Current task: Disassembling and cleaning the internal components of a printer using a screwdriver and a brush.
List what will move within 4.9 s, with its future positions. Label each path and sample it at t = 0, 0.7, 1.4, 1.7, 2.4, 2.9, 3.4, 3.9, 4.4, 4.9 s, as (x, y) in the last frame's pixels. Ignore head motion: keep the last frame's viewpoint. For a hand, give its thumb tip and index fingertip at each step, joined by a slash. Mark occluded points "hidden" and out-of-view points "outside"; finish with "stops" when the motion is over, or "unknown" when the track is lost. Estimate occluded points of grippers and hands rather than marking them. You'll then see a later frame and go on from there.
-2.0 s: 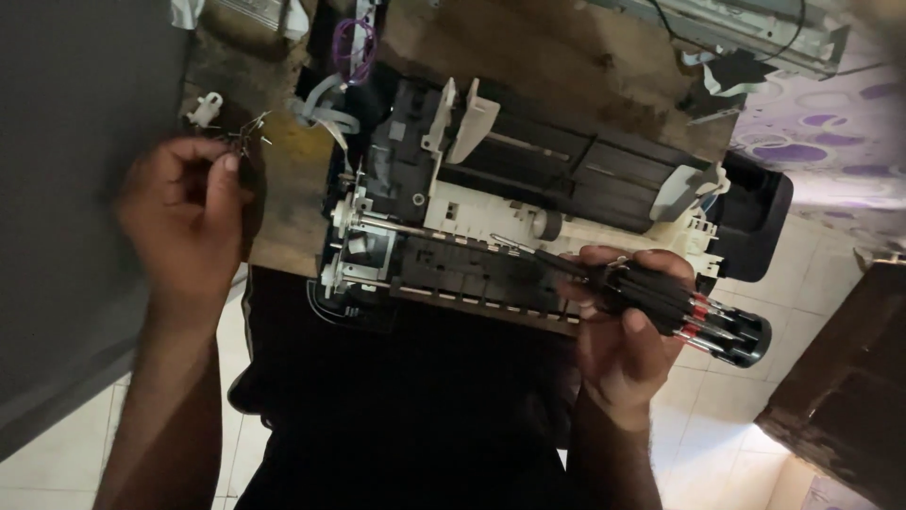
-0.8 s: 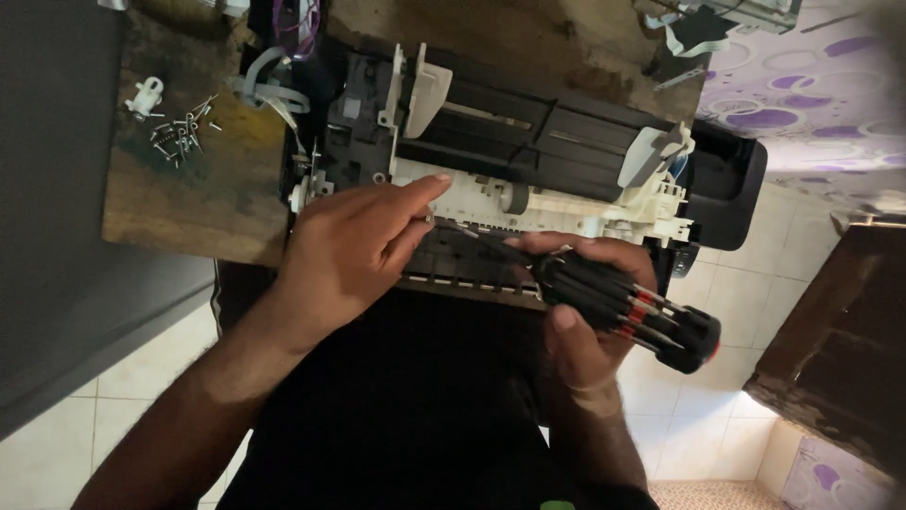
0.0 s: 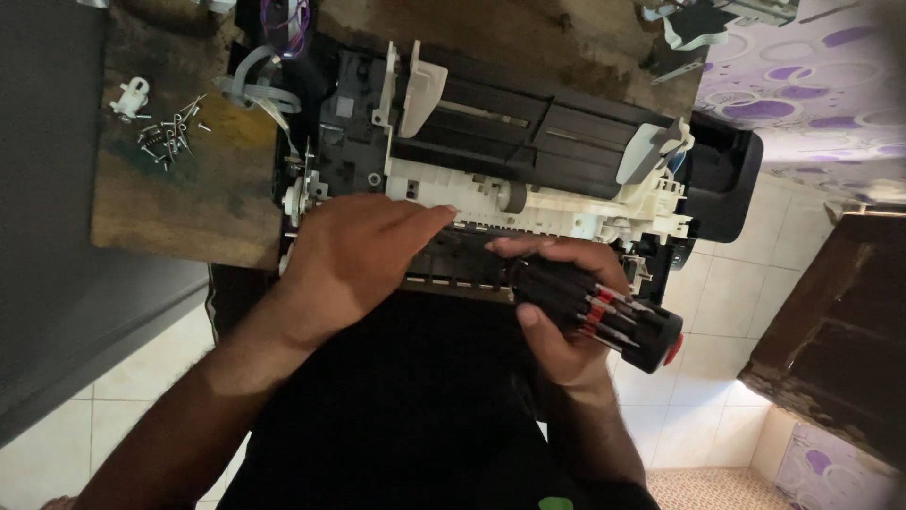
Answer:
black and red multi-bit screwdriver: (583, 303) (565, 234) (493, 194) (467, 153) (459, 164) (478, 166) (449, 155) (472, 166) (470, 156) (468, 180)
left hand: (437, 236)/(447, 209) (375, 210)/(384, 170) (395, 201)/(400, 169) (423, 192)/(404, 210) (416, 194)/(385, 209) (422, 186)/(393, 208) (430, 182)/(420, 185) (431, 180)/(414, 202) (440, 186)/(411, 206) (448, 194)/(451, 160)
right hand: (523, 307)/(548, 255) (499, 242)/(522, 184) (422, 216)/(428, 164) (395, 209)/(395, 159) (421, 239)/(397, 119) (415, 227)/(422, 100) (389, 227)/(396, 120) (408, 254)/(404, 107) (447, 207)/(427, 103) (455, 223)/(409, 132)

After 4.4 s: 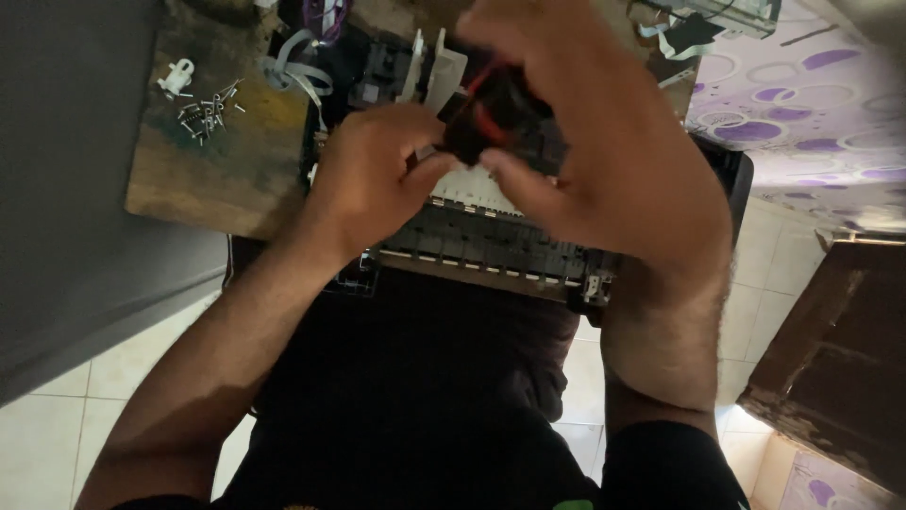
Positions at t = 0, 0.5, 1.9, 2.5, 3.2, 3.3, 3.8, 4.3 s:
black and red multi-bit screwdriver: (491, 113) (488, 136) (482, 105) (488, 134) (485, 135) (478, 135) (493, 134) (483, 150)
left hand: (458, 156)/(431, 172) (466, 163)/(470, 131) (452, 164)/(433, 169) (455, 158)/(465, 160) (453, 162)/(450, 177) (453, 162)/(453, 172) (167, 102)/(164, 73) (227, 129)/(208, 83)
right hand: (475, 143)/(466, 38) (480, 159)/(449, 61) (420, 146)/(516, 84) (475, 150)/(453, 62) (460, 168)/(450, 89) (451, 162)/(448, 85) (462, 166)/(479, 103) (423, 185)/(468, 93)

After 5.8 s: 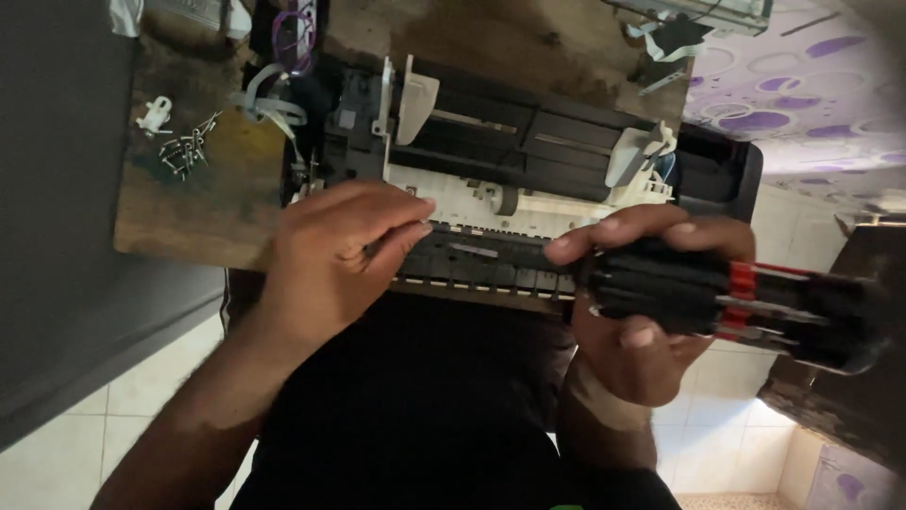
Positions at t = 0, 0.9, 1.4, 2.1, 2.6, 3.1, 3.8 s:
black and red multi-bit screwdriver: (701, 293) (679, 294) (689, 295) (672, 281) (665, 247) (677, 251) (824, 302)
small metal screw: (429, 222) (457, 225) (458, 226) (467, 234) (470, 236) (524, 237) (622, 237)
left hand: (432, 241)/(430, 211) (460, 241)/(462, 213) (462, 236)/(463, 213) (462, 238)/(473, 223) (460, 246)/(477, 212) (475, 247)/(488, 218) (435, 250)/(443, 219)
right hand: (637, 318)/(679, 243) (601, 313)/(649, 242) (606, 309)/(657, 238) (593, 300)/(641, 214) (575, 261)/(628, 194) (593, 261)/(642, 205) (729, 288)/(818, 246)

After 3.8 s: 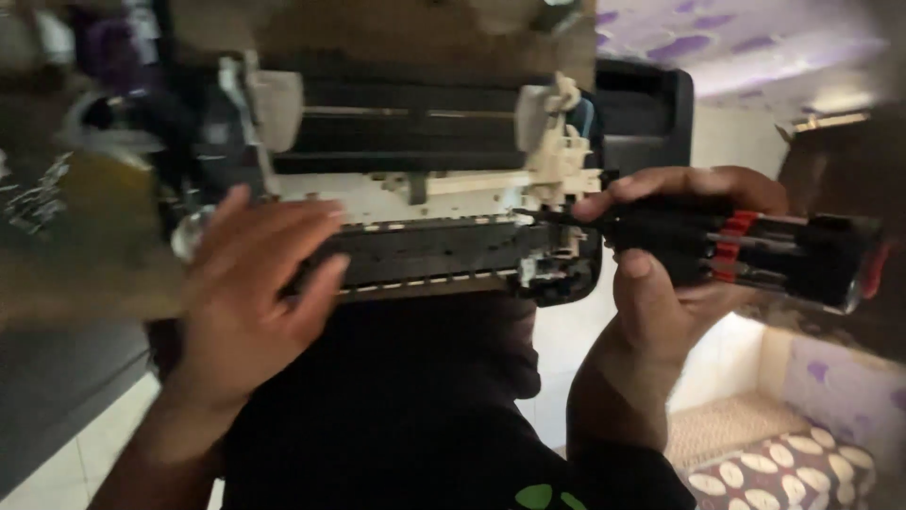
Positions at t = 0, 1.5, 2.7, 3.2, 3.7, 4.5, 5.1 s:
black and red multi-bit screwdriver: (722, 245) (671, 200) (650, 162) (645, 182) (650, 185) (629, 202) (639, 182)
left hand: (340, 258)/(336, 224) (394, 206)/(397, 203) (411, 232)/(423, 222) (394, 242)/(408, 229) (378, 251)/(391, 239) (560, 213)/(548, 214) (559, 202)/(561, 195)
right hand: (631, 247)/(710, 186) (600, 205)/(653, 153) (600, 212)/(724, 104) (608, 185)/(663, 153) (619, 203)/(648, 127) (619, 209)/(645, 130) (601, 173)/(650, 137)

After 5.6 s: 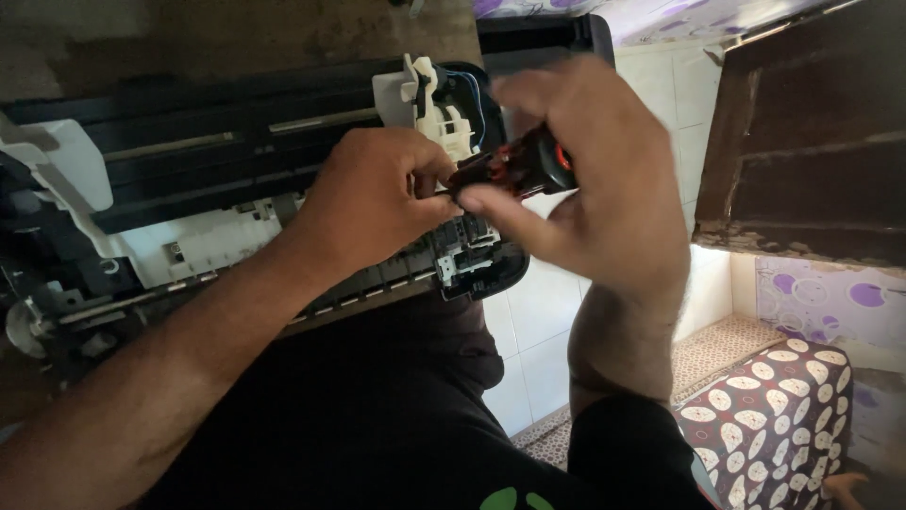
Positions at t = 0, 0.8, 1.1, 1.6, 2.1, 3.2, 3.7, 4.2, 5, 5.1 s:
black and red multi-bit screwdriver: (517, 166) (508, 162) (521, 167) (513, 181) (511, 181) (513, 177) (546, 201) (387, 284) (347, 249) (342, 251)
left hand: (458, 201)/(456, 181) (446, 195)/(446, 195) (458, 201)/(460, 185) (451, 196)/(453, 190) (450, 202)/(455, 189) (456, 199)/(456, 195) (462, 221)/(452, 215) (308, 311)/(294, 301) (260, 258)/(258, 265) (273, 266)/(265, 271)
right hand: (460, 192)/(494, 106) (441, 215)/(497, 50) (456, 201)/(511, 71) (479, 206)/(497, 70) (468, 197)/(484, 144) (489, 189)/(513, 132) (536, 200)/(555, 154) (401, 306)/(404, 255) (363, 270)/(345, 236) (358, 270)/(343, 238)

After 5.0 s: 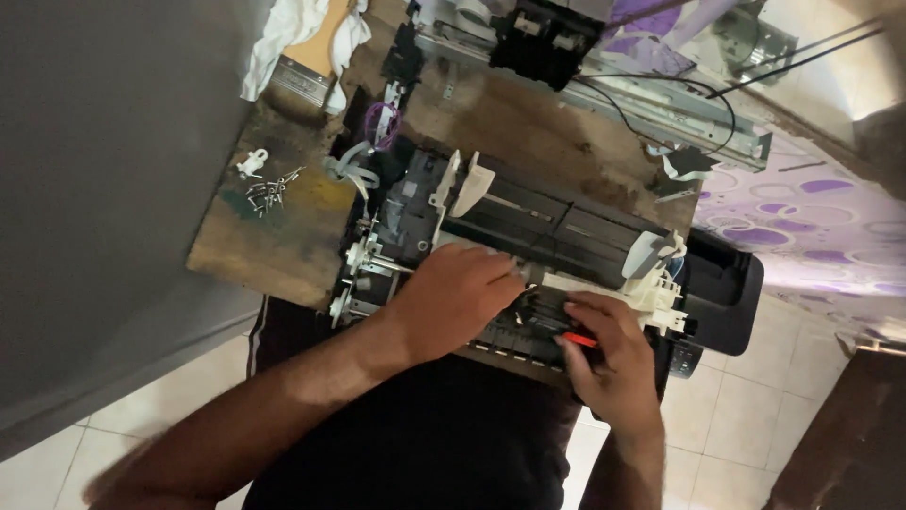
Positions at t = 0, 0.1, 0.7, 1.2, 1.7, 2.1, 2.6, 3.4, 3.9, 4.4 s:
black and red multi-bit screwdriver: (558, 317) (555, 317) (536, 327) (541, 334) (543, 337) (544, 335) (549, 341) (549, 349) (600, 402) (600, 402)
crumpled white tissue: hidden hidden hidden hidden hidden hidden hidden (380, 36) (579, 364) (672, 404)
flat white plastic piece: hidden hidden hidden hidden hidden hidden hidden hidden (527, 288) (561, 309)
left hand: (506, 289)/(506, 293) (500, 299)/(499, 299) (485, 308)/(477, 299) (370, 90)/(370, 89) (382, 101)/(375, 74) (390, 64)/(388, 73) (372, 29)/(367, 19) outside (578, 331)/(577, 303) (569, 281)/(601, 298)
right hand: (562, 338)/(568, 309) (559, 336)/(567, 309) (531, 344)/(542, 315) (521, 377)/(548, 325) (532, 367)/(554, 329) (533, 363)/(556, 326) (538, 363)/(555, 326) (537, 366)/(556, 331) (540, 397)/(637, 345) (688, 396)/(677, 372)

